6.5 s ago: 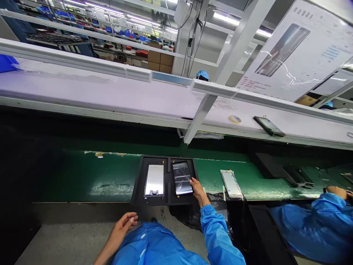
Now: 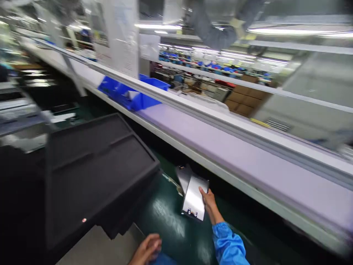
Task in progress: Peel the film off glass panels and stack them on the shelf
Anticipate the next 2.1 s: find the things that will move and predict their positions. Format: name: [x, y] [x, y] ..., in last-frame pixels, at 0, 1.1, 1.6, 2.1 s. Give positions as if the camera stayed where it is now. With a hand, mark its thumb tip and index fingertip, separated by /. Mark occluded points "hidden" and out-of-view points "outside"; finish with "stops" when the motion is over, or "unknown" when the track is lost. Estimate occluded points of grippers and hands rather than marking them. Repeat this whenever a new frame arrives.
silver-backed display panel: [195, 197] outside outside outside
right hand: [198, 184]/[201, 186] outside outside outside

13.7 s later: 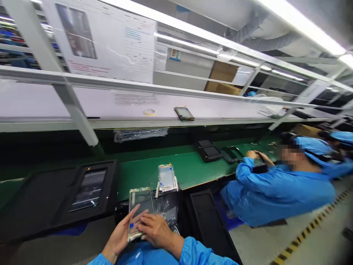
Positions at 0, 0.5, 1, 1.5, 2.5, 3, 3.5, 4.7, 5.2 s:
gold-edged glass panel: [141, 212] [150, 211] [151, 218] [152, 226] [101, 227] [99, 243] [110, 221] [187, 111] [186, 111]
clear protective film: hidden hidden hidden hidden [149, 231] [156, 222] [161, 215] hidden hidden
right hand: [141, 238]/[138, 226] [143, 245]/[146, 242] [194, 183]/[193, 183] [171, 192]/[169, 196] [164, 227]/[166, 226] [155, 199]/[156, 201] [155, 203]/[155, 206] [192, 110]/[193, 109] [190, 111]/[193, 112]

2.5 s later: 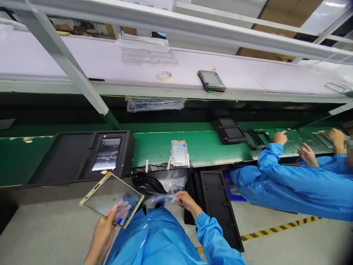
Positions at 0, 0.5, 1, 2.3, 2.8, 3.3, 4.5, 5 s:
gold-edged glass panel: [113, 199] [112, 214] [121, 196] [217, 76] [217, 77] [214, 72] hidden hidden
clear protective film: [160, 199] [166, 193] [172, 187] hidden hidden hidden hidden hidden
dark flat sheet: [6, 124] [6, 124] [6, 124] hidden hidden hidden [5, 112] [40, 111]
left hand: [116, 206]/[123, 204] [113, 220]/[121, 219] [122, 198]/[128, 199] unknown
right hand: [173, 199]/[175, 199] [166, 171]/[167, 173] [166, 176]/[166, 178] [225, 75]/[227, 75] [222, 77]/[226, 79] [200, 85]/[200, 84] [25, 124]/[27, 121] [44, 119]/[46, 116]

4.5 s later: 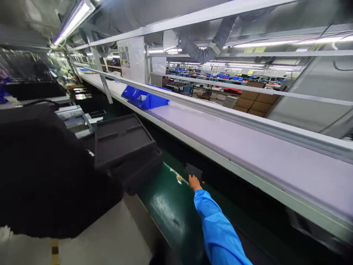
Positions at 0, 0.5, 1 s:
dark flat sheet: [194, 172] [198, 170] [181, 192]
right hand: [192, 182]/[190, 176] [192, 174]/[191, 169] [187, 184]/[183, 181]

